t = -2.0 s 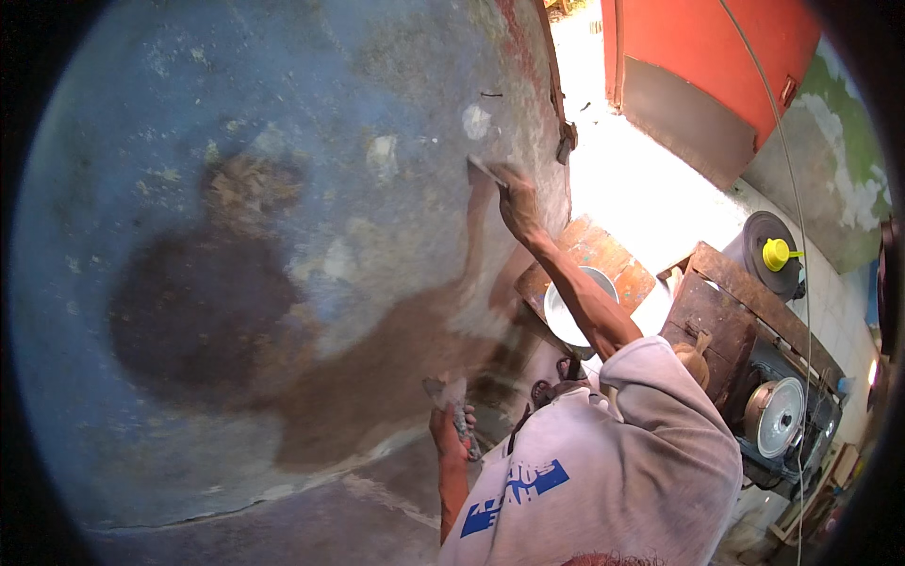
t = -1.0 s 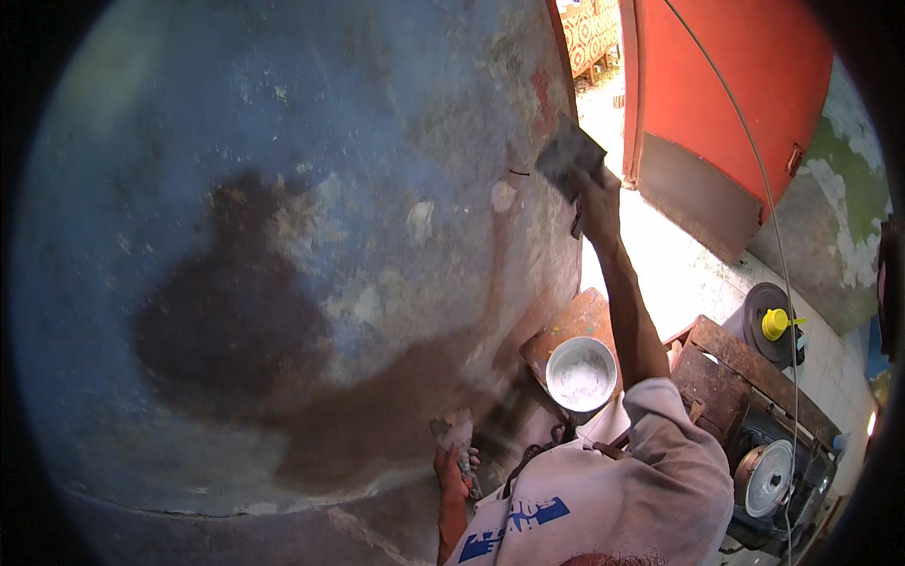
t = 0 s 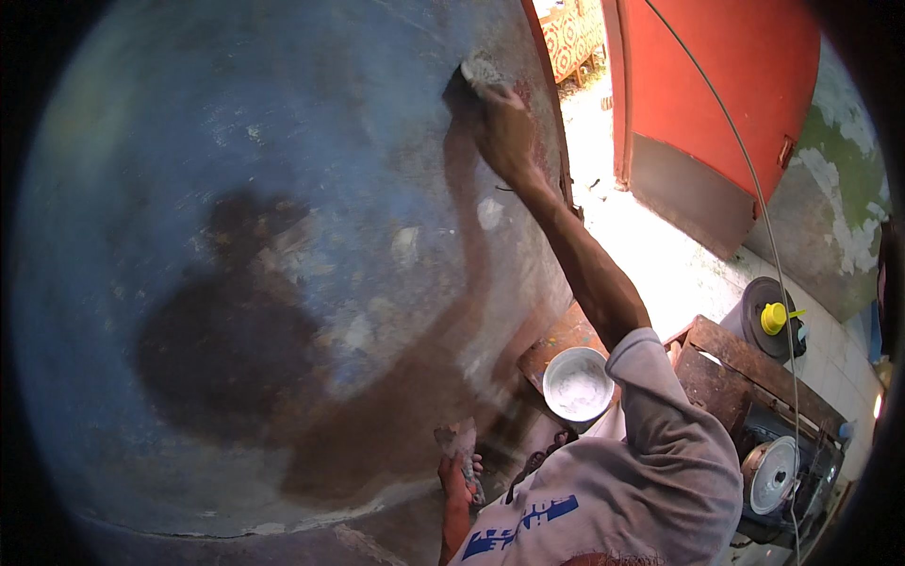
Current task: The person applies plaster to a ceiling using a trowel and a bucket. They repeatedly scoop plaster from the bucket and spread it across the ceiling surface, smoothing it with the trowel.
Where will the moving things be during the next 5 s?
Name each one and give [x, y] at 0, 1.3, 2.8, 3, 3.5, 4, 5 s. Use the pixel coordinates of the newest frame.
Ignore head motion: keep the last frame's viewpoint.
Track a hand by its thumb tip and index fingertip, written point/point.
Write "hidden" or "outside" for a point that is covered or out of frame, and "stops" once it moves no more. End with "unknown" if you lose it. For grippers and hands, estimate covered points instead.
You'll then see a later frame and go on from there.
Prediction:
flat rectangular metal plastering blade: [479, 76] [486, 107] [484, 138] [496, 99] [416, 288] [346, 317] [182, 176]
putty knife with teal and orange handle: [460, 451] [453, 441] [461, 448] [461, 461] [450, 476] [426, 514] [444, 511]
left hand: [460, 452]/[462, 448] [453, 442]/[454, 440] [458, 450]/[461, 447] [460, 462]/[461, 458] [449, 479]/[452, 473] [422, 521]/[428, 512] [443, 519]/[447, 510]
right hand: [482, 107]/[479, 86] [506, 120]/[498, 102] [495, 154]/[484, 134] [503, 107]/[504, 95] [428, 299]/[423, 288] [376, 331]/[358, 322] [237, 185]/[186, 183]

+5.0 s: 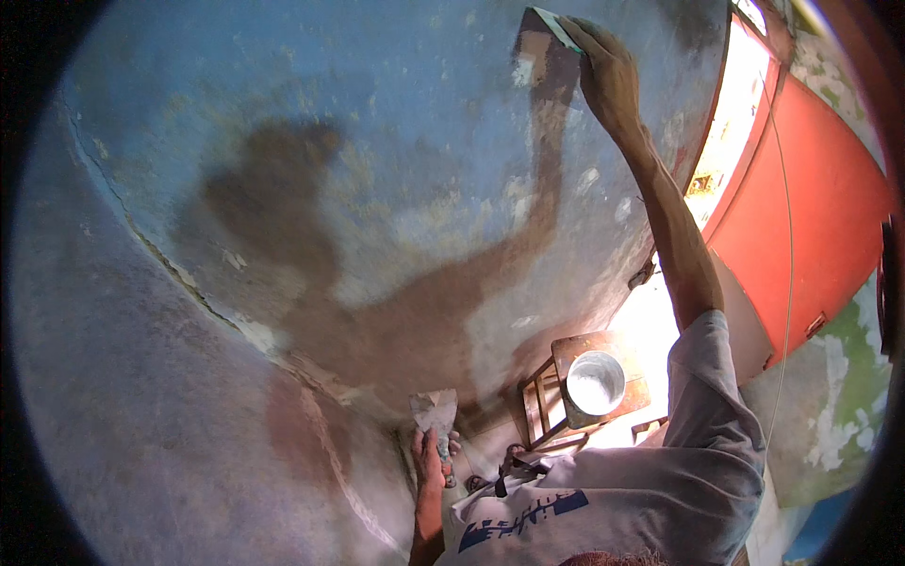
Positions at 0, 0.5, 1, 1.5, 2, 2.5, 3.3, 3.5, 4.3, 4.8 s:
flat rectangular metal plastering blade: [560, 28] [527, 190] [506, 227] [479, 273] [453, 271] [447, 359] [353, 421] [349, 422] [250, 303] [237, 277]
putty knife with teal and orange handle: [437, 423] [442, 425] [445, 436] [429, 450] [423, 443] [369, 434] [338, 451] [335, 449] [355, 468] [368, 457]
left hand: [432, 429]/[438, 425] [436, 431]/[443, 427] [439, 442]/[444, 438] [426, 456]/[431, 456] [419, 450]/[423, 445] [365, 447]/[372, 434] [346, 468]/[347, 452] [342, 468]/[349, 456] [358, 478]/[361, 467] [376, 466]/[381, 455]
right hand: [578, 63]/[565, 34] [539, 205]/[519, 180] [510, 243]/[500, 232] [485, 280]/[466, 259] [458, 288]/[438, 271] [460, 367]/[451, 359] [381, 411]/[348, 418] [371, 415]/[341, 424] [273, 297]/[243, 322] [248, 273]/[228, 297]

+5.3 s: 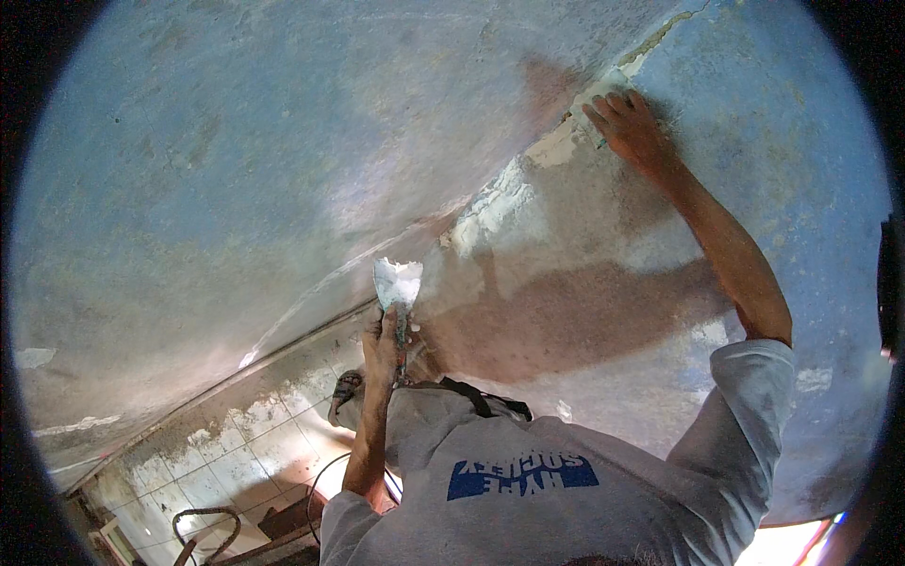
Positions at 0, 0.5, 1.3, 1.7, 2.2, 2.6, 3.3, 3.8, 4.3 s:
flat rectangular metal plastering blade: [605, 108] [607, 118] [462, 251] [470, 286] [480, 296] [523, 281] [484, 301] [478, 277] [489, 295]
putty knife with teal and orange handle: [399, 297] [400, 302] [418, 298] [405, 300] [412, 294] [409, 319] [411, 347] [421, 343] [391, 301]
left hand: [393, 307]/[405, 307] [396, 312]/[406, 312] [410, 309]/[422, 299] [410, 315]/[413, 286] [392, 324]/[411, 290] [393, 328]/[406, 322] [400, 357]/[412, 348] [405, 363]/[415, 341] [395, 321]/[403, 306]
right hand: [610, 126]/[587, 105] [611, 135]/[594, 112] [493, 250]/[444, 235] [491, 275]/[479, 262] [498, 295]/[476, 269] [520, 293]/[502, 274] [481, 325]/[470, 302] [482, 299]/[471, 280] [515, 293]/[505, 263]

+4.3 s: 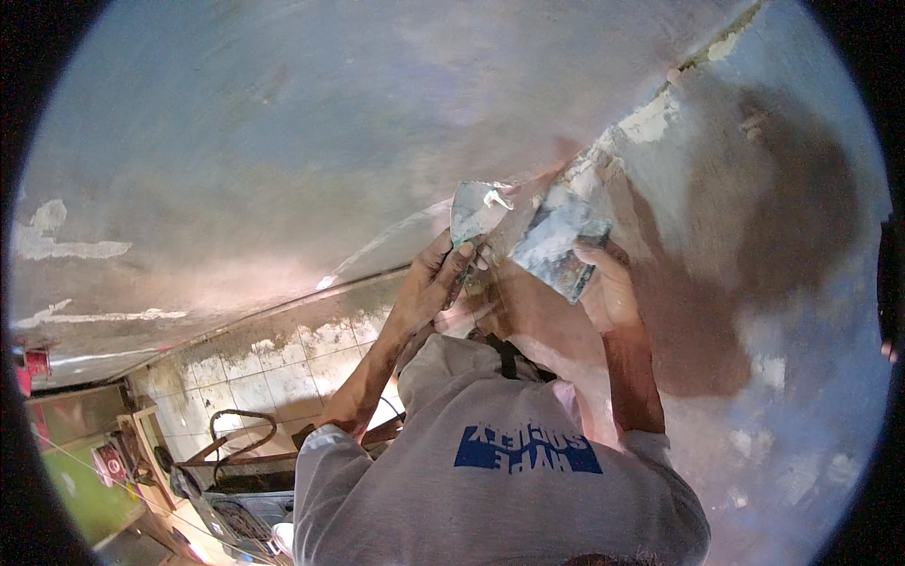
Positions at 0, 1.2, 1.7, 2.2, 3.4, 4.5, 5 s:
flat rectangular metal plastering blade: [561, 243] [587, 233] [535, 254] [538, 244] [686, 97] stops
putty knife with teal and orange handle: [471, 229] [473, 230] [495, 228] [475, 226] [450, 283] [423, 292] [422, 288]
left hand: [471, 247]/[481, 237] [470, 245]/[482, 244] [475, 249]/[495, 213] [447, 250]/[467, 219] [451, 312]/[444, 290] [416, 303]/[423, 298] [417, 301]/[420, 302]
right hand: [585, 245]/[581, 217] [589, 243]/[586, 226] [559, 252]/[550, 230] [564, 249]/[548, 218] [696, 142]/[685, 121] [682, 124]/[663, 96] [679, 121]/[665, 97]

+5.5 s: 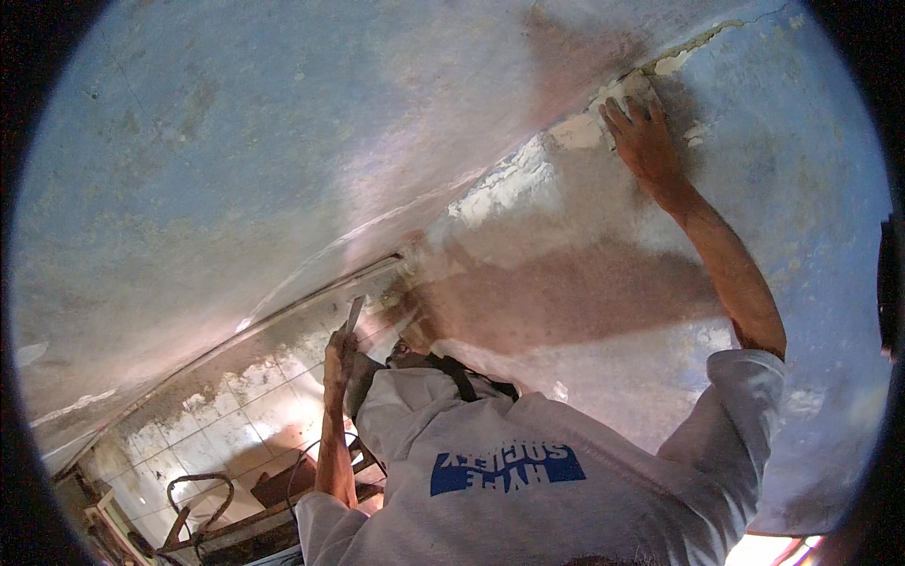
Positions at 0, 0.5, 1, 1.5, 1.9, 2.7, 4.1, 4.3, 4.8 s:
flat rectangular metal plastering blade: [626, 106] [650, 130] [628, 124] [612, 141] [619, 156] [650, 138] [529, 298] [566, 300] [529, 320]
putty knife with teal and orange handle: [352, 321] [344, 320] [345, 316] [339, 317] [340, 318] [348, 315] [470, 291] [471, 263] [538, 210]
left hand: [350, 338]/[353, 335] [345, 337]/[346, 324] [346, 332]/[346, 331] [339, 332]/[341, 325] [339, 333]/[342, 324] [345, 329]/[347, 327] [454, 295]/[456, 291] [458, 270]/[458, 274] [550, 226]/[546, 204]
right hand: [623, 134]/[606, 108] [642, 147]/[632, 115] [617, 133]/[616, 104] [601, 156]/[599, 131] [609, 170]/[597, 136] [649, 164]/[631, 129] [534, 306]/[537, 284] [565, 310]/[564, 299] [535, 331]/[532, 324]

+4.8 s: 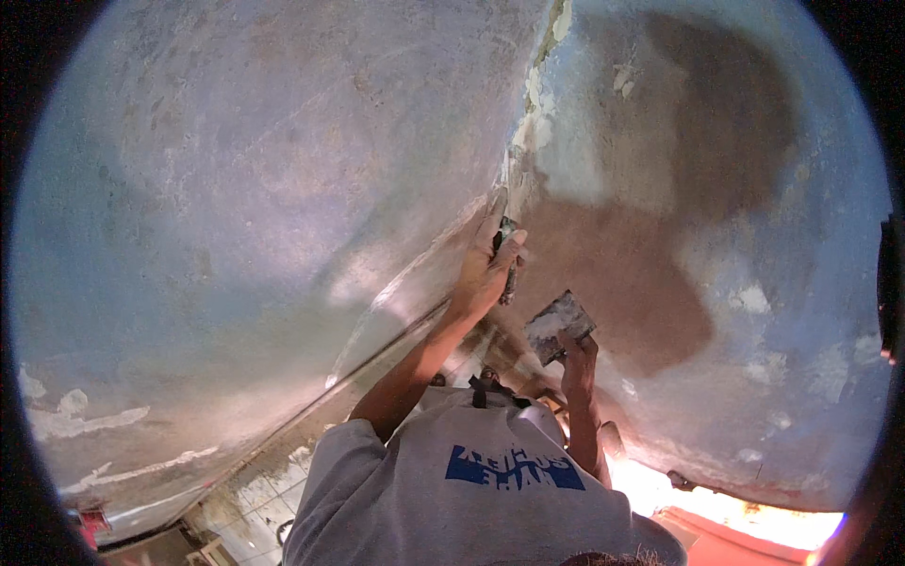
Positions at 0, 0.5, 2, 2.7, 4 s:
flat rectangular metal plastering blade: [559, 327] [571, 273] [589, 135] [579, 78] [602, 87]
putty knife with teal and orange handle: [506, 226] [484, 263] [438, 317] [428, 331] [427, 338]
left hand: [518, 238]/[517, 217] [479, 278]/[496, 281] [440, 330]/[442, 327] [433, 345]/[431, 331] [429, 353]/[426, 349]
right hand: [566, 336]/[564, 329] [583, 279]/[585, 267] [605, 168]/[571, 140] [599, 103]/[559, 87] [608, 117]/[580, 96]

